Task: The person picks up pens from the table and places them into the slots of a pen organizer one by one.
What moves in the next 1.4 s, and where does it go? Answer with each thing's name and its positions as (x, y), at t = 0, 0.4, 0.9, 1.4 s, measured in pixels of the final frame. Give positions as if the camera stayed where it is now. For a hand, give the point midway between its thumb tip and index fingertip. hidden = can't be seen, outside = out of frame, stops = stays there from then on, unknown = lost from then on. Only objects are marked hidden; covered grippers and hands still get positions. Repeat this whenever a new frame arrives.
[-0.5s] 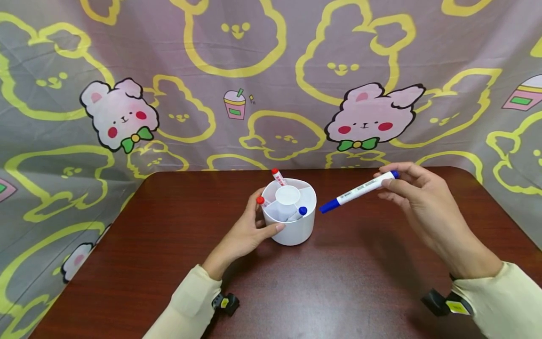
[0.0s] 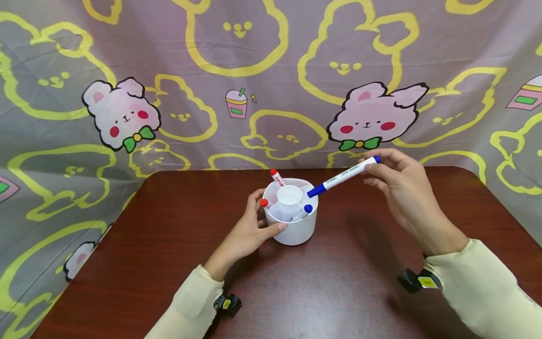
white marker with blue cap: (344, 176) (334, 177) (325, 177) (310, 184)
right hand: (363, 158) (349, 155) (333, 155) (312, 163)

